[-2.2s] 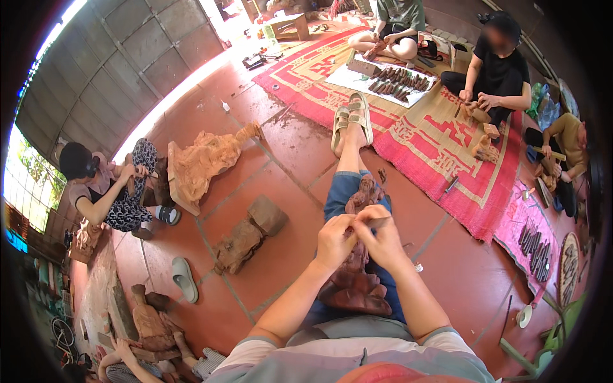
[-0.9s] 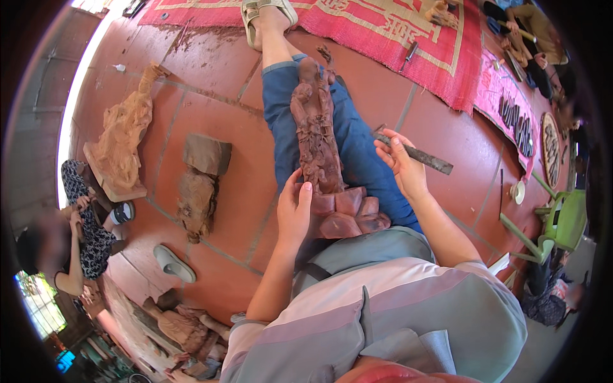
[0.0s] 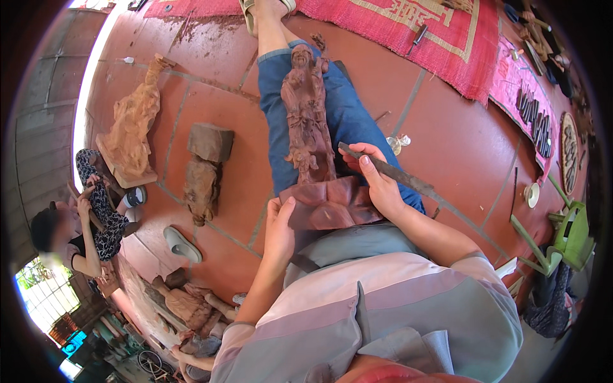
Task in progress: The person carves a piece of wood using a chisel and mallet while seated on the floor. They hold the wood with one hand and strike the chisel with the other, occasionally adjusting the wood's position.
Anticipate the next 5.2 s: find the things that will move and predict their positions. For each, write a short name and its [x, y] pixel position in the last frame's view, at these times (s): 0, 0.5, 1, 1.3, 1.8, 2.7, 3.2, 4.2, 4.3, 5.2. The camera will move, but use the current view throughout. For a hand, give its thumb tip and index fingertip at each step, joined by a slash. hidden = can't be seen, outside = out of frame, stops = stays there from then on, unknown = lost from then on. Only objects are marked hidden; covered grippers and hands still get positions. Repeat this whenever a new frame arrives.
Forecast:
flat metal carving blade: [387, 169] [367, 183] [395, 72] [333, 60] [300, 53] [304, 56] [298, 55] [288, 56] [284, 58] [292, 58]
left hand: [288, 200]/[289, 198] [284, 202]/[273, 175] [298, 211]/[282, 179] [300, 210]/[285, 179] [300, 210]/[286, 177] [309, 198]/[294, 170] [307, 195]/[295, 169] [295, 204]/[283, 174] stops
right hand: [364, 156]/[351, 150] [339, 173]/[325, 165] [359, 78]/[354, 76] [314, 95]/[316, 90] [304, 90]/[306, 86] [314, 86]/[313, 84] [309, 87]/[309, 83] [301, 87]/[298, 91] [295, 85]/[292, 87] [299, 90]/[299, 90]

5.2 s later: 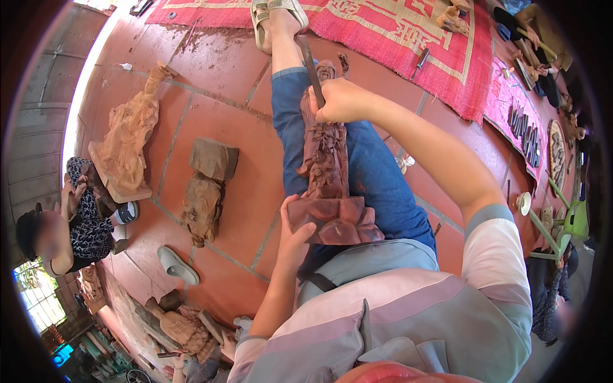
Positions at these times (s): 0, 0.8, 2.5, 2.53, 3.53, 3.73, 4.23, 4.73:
flat metal carving blade: [313, 77] [325, 76] [324, 70] [323, 70] [307, 75] [309, 75] [301, 74] [300, 75]

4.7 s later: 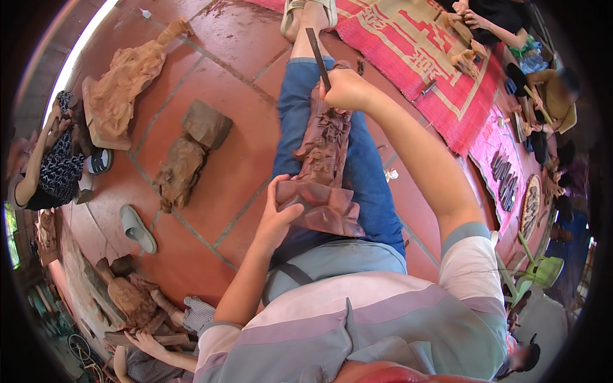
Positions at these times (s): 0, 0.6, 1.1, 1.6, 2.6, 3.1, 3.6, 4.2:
flat metal carving blade: [321, 65] [337, 70] [344, 74] [353, 72] [352, 75] [349, 74] [348, 75] [358, 78]
right hand: [324, 91]/[328, 102] [327, 95]/[331, 100] [334, 105]/[335, 98] [336, 100]/[338, 95] [333, 103]/[334, 98] stops

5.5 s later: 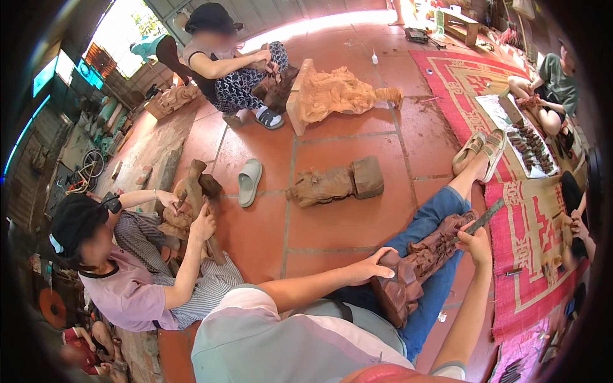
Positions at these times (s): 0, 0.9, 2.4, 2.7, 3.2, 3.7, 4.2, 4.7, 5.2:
flat metal carving blade: [480, 221] [480, 215] [479, 240] [492, 265] [471, 290] [460, 303] [444, 299] [431, 293] [442, 313]
left hand: [391, 275]/[398, 254] [391, 276]/[398, 253] [384, 275]/[390, 252] [385, 275]/[391, 252] [389, 268]/[391, 251] [417, 244]/[417, 239] [423, 229]/[421, 243] [422, 236]/[420, 238] [419, 243]/[420, 240]
right hand: [458, 233]/[462, 231] [459, 231]/[461, 229] [456, 242]/[461, 239] [480, 254]/[480, 250] [473, 280]/[470, 268] [453, 290]/[455, 286] [435, 283]/[442, 284] [426, 277]/[431, 281] [435, 294]/[438, 297]

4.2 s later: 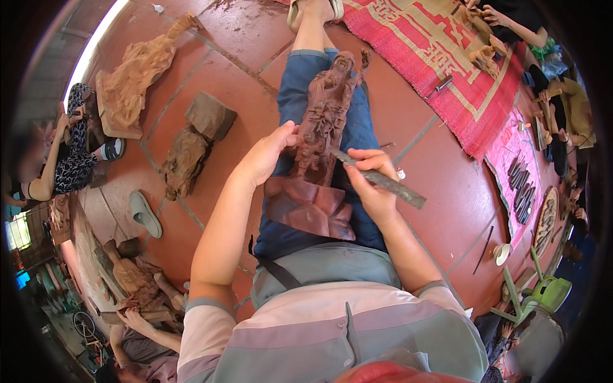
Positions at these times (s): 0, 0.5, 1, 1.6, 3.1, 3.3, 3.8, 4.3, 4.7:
flat metal carving blade: [377, 178] [354, 185] [385, 198] [356, 196] [360, 195] [360, 196] [359, 190] [359, 192] [365, 187]
left hand: [289, 123]/[305, 132] [295, 130]/[301, 128] [298, 138]/[301, 130] [294, 133]/[298, 131] stops
right hand: [350, 168]/[360, 165] [333, 172]/[341, 173] [358, 183]/[366, 185] [336, 179]/[341, 177] [331, 171]/[337, 172] [330, 172]/[337, 173] [329, 170]/[335, 171] [331, 168]/[337, 170] [334, 167]/[340, 167]

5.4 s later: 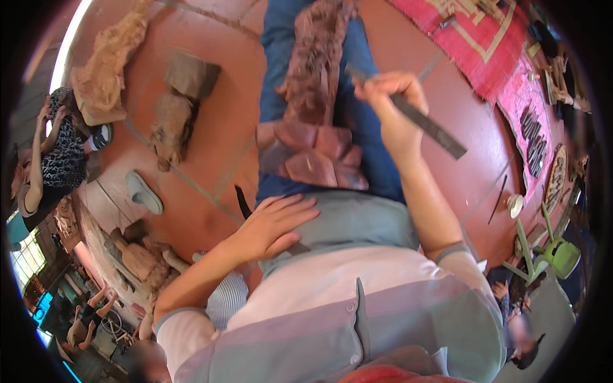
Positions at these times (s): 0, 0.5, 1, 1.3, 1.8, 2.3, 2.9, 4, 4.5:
flat metal carving blade: [409, 111] [373, 126] [366, 128] [367, 134] [373, 118] [378, 121] [384, 112] [369, 110] [385, 101]
left hand: [297, 238]/[311, 216] [273, 115]/[273, 101] [289, 114]/[288, 105] [291, 114]/[286, 105] [290, 115]/[286, 106] [292, 114]/[285, 98] [310, 106]/[300, 89] [314, 111]/[290, 80] [316, 115]/[291, 80]
right hand: [369, 87]/[377, 89] [330, 104]/[337, 104] [330, 108]/[334, 106] [333, 111]/[338, 110] [332, 104]/[337, 104] [336, 104]/[345, 104] [338, 99]/[347, 102] [331, 97]/[337, 97] [337, 91]/[345, 92]

